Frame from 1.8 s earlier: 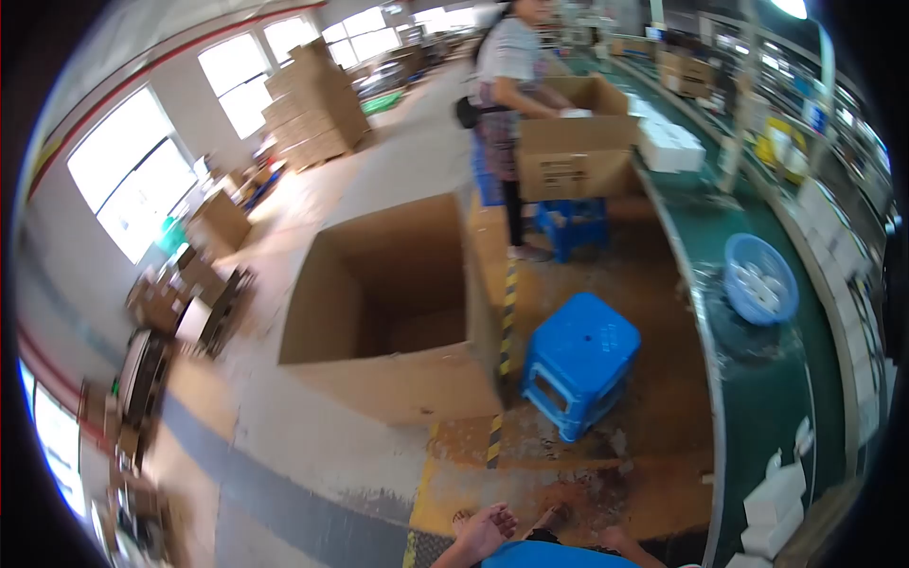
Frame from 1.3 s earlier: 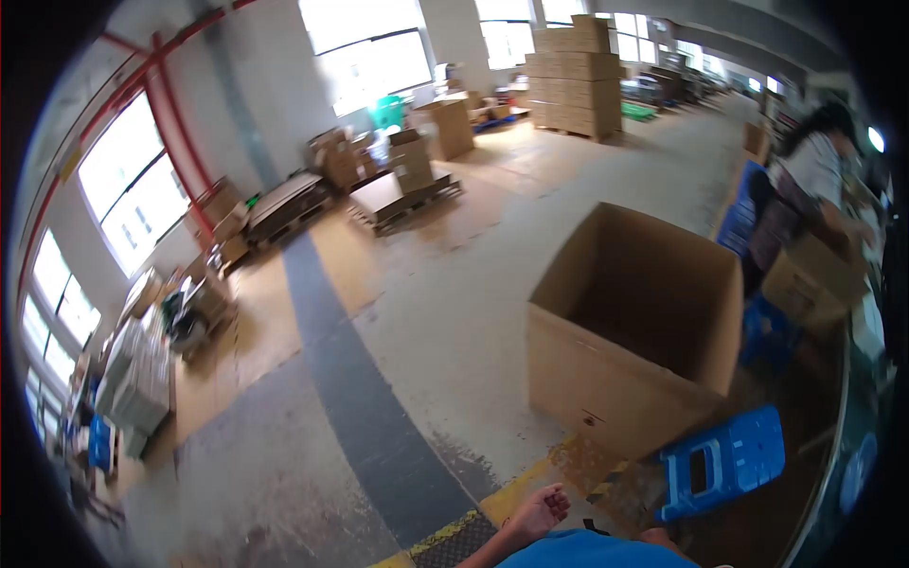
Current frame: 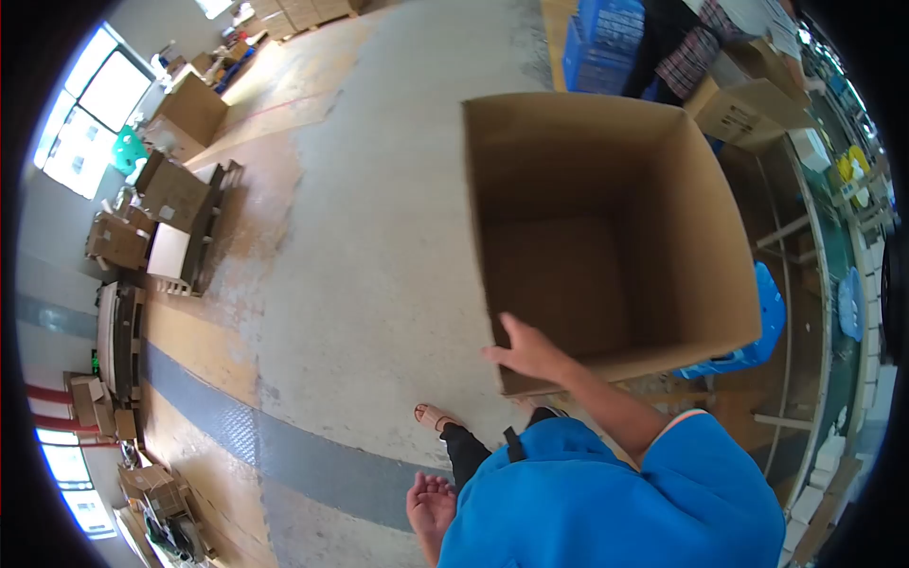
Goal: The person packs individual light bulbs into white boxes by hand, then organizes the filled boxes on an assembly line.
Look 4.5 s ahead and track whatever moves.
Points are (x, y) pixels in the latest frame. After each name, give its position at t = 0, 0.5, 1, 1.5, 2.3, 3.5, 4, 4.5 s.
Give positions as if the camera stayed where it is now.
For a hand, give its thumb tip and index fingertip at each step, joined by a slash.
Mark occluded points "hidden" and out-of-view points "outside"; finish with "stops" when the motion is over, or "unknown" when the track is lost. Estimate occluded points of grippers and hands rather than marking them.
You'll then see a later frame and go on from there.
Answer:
large open cardboard box: (604, 239) (571, 232) (443, 198) (306, 202) (180, 275) (150, 332) hidden hidden
left hand: (414, 479)/(421, 477) (266, 423)/(269, 416) (214, 358)/(216, 350) (187, 387)/(186, 382) (144, 429)/(143, 427) (129, 453)/(129, 451) (139, 484)/(138, 484) (144, 509)/(146, 508)
right hand: (488, 353)/(504, 322) (488, 270)/(500, 266) (347, 155)/(357, 156) (219, 201)/(223, 203) (141, 311)/(143, 311) (113, 329)/(116, 326) (110, 430)/(111, 430) (138, 502)/(140, 503)

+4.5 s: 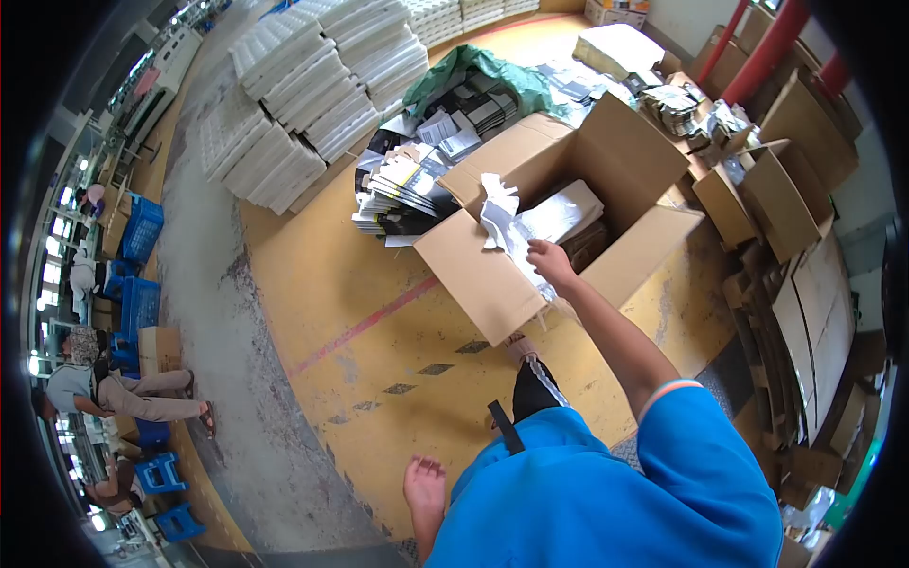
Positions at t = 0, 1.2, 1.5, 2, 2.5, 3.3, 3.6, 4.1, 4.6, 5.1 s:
large crumpled white paper sheet: (508, 230) (505, 244) (512, 247) (511, 253) (511, 253) (509, 243) (477, 261) (479, 288) (486, 260) (478, 251)
left hand: (412, 461)/(417, 454) (489, 317)/(461, 300) (513, 252)/(514, 231) (498, 249)/(502, 244) (501, 251)/(493, 250) (521, 288)/(521, 288) (455, 317)/(451, 307) (508, 332)/(504, 330) (495, 319)/(492, 327) (528, 308)/(525, 314)
right hand: (526, 258)/(528, 242) (521, 250)/(524, 249) (516, 258)/(515, 257) (547, 249)/(543, 239) (553, 281)/(560, 277) (561, 301)/(548, 294) (515, 303)/(512, 302) (492, 370)/(488, 365) (506, 297)/(497, 293) (457, 302)/(452, 304)

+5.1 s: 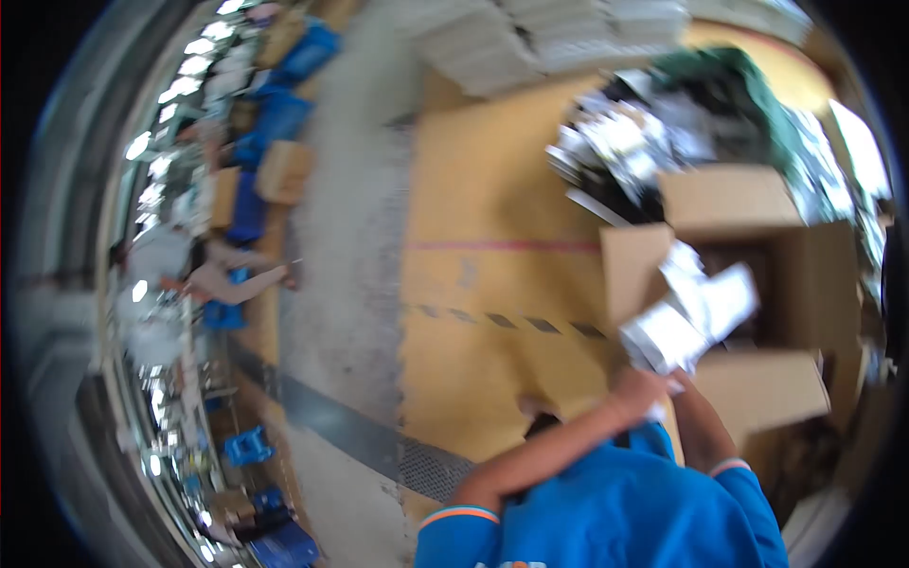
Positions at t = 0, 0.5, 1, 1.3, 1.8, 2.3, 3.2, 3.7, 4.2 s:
large crumpled white paper sheet: (670, 324) (666, 352) hidden hidden hidden hidden hidden hidden hidden
torn piece of white paper: hidden (444, 388) (333, 442) (298, 438) (268, 446) (233, 421) (213, 409) (210, 409) (204, 401)
left hand: (665, 389)/(658, 389) (412, 382)/(430, 377) (342, 449)/(346, 443) (300, 444)/(305, 439) (277, 447)/(277, 441) (236, 421)/(240, 419) (214, 409)/(216, 407) (211, 409)/(211, 407) (206, 401)/(207, 400)
right hand: (614, 333)/(607, 328) (533, 380)/(533, 355) (327, 447)/(325, 434) (296, 438)/(290, 421) (263, 444)/(261, 447) (230, 422)/(232, 422) (213, 409)/(216, 409) (209, 412)/(209, 409) (201, 401)/(203, 400)

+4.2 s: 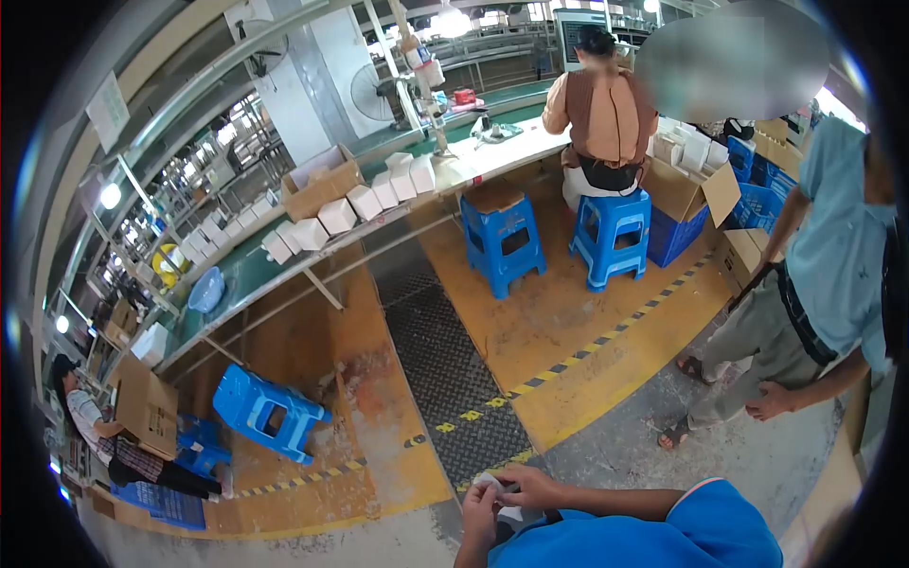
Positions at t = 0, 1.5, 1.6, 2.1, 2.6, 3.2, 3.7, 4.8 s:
torn piece of white paper: (489, 486) (367, 277) (370, 265) (382, 223) (386, 217) (389, 233) (379, 225) (431, 142)
narrow scrap of white paper: hidden (335, 311) (348, 290) (370, 246) (386, 236) (412, 244) (398, 226) (438, 198)
left hand: (492, 489)/(495, 485) (348, 291)/(345, 292) (363, 271)/(358, 270) (386, 226)/(391, 229) (392, 217)/(391, 217) (398, 230)/(399, 244) (401, 217)/(399, 229) (444, 193)/(439, 198)
right hand: (500, 497)/(495, 484) (380, 265)/(379, 261) (383, 260)/(382, 258) (387, 215)/(389, 208) (390, 210)/(389, 210) (388, 226)/(386, 230) (383, 225)/(380, 228) (433, 139)/(431, 138)

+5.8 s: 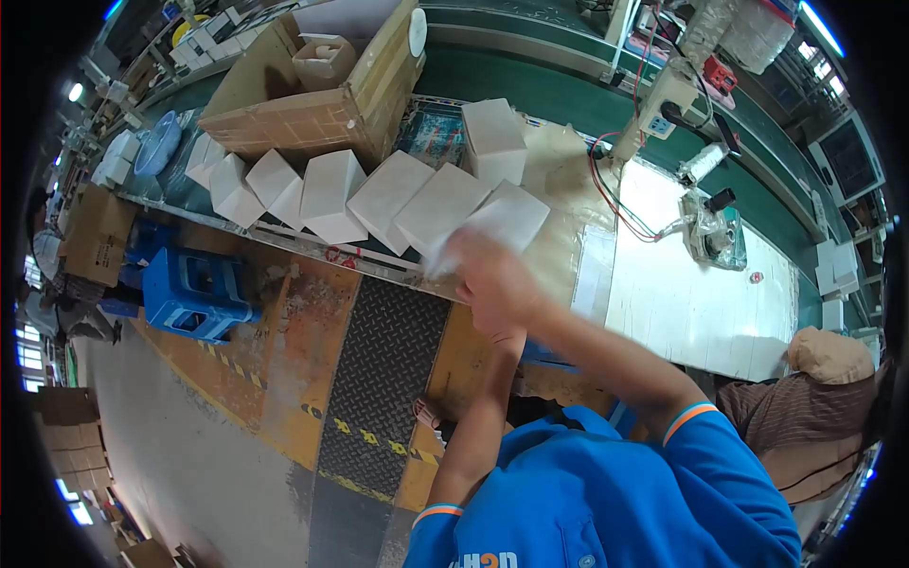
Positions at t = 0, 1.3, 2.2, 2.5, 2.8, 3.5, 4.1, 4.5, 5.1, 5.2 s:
torn piece of white paper: (447, 253) (522, 188) (467, 176) (409, 214) (371, 186) (460, 167) (392, 260) (352, 315) (332, 351) (326, 343)
narrow scrap of white paper: hidden hidden (494, 310) (483, 320) (482, 324) (460, 340) (443, 353) (388, 390) (356, 397) (367, 397)
small white box: (506, 224) (498, 237) (493, 238) (502, 231) stops
left hand: (511, 281)/(471, 274) (510, 270)/(454, 246) (496, 284)/(455, 262) (470, 279)/(432, 256) (467, 281)/(422, 252) (466, 282)/(422, 249) (431, 320)/(420, 297) (352, 328)/(381, 314) (331, 351)/(327, 339) (337, 349)/(333, 335)
right hand: (466, 274)/(452, 255) (515, 208)/(503, 193) (505, 191)/(481, 160) (434, 225)/(415, 203) (401, 200)/(381, 181) (475, 159)/(458, 136) (407, 250)/(389, 239) (361, 294)/(350, 290) (347, 346)/(326, 335) (348, 361)/(329, 349)

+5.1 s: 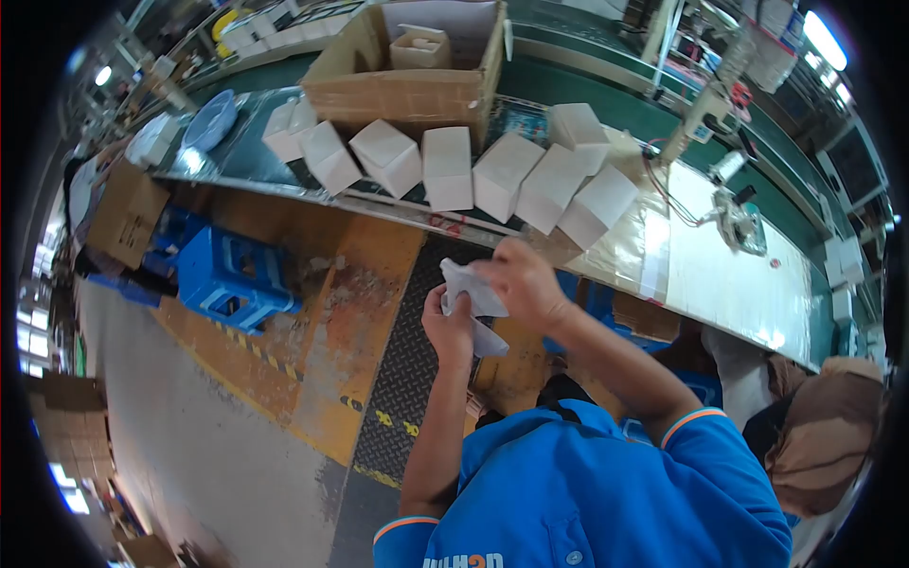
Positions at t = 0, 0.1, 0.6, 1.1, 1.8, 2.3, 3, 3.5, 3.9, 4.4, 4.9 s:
torn piece of white paper: (472, 288) (464, 282) (558, 221) (495, 241) (538, 119) (500, 111) (497, 120) (451, 119) (396, 145) (393, 157) (422, 167)
narrow scrap of white paper: (484, 338) (493, 339) (537, 301) (530, 280) (523, 256) (523, 249) (518, 253) (466, 253) (456, 247) (457, 252) (452, 258)
small white box: (507, 176) (507, 176) (507, 176) (507, 176) (507, 176) (504, 170) (499, 158) (490, 141) stops
small white box: (447, 169) (447, 169) (447, 169) (447, 169) (447, 169) (447, 169) (447, 169) (442, 168) (445, 157) (441, 153) (439, 138)
left hand: (464, 292)/(456, 283) (469, 291)/(461, 281) (534, 252)/(530, 242) (552, 231)/(532, 221) (517, 222)/(503, 224) (515, 212)/(501, 212) (515, 211)/(498, 209) (462, 211)/(420, 206) (461, 205)/(410, 190) (460, 203)/(414, 194) (447, 211)/(424, 191)
right hand: (497, 278)/(479, 266) (494, 294)/(478, 282) (572, 218)/(565, 209) (518, 248)/(517, 248) (545, 131)/(538, 130) (513, 129)/(503, 123) (506, 138)/(501, 139) (463, 130)/(459, 129) (414, 147)/(404, 137) (411, 167)/(399, 163) (433, 178)/(420, 172)

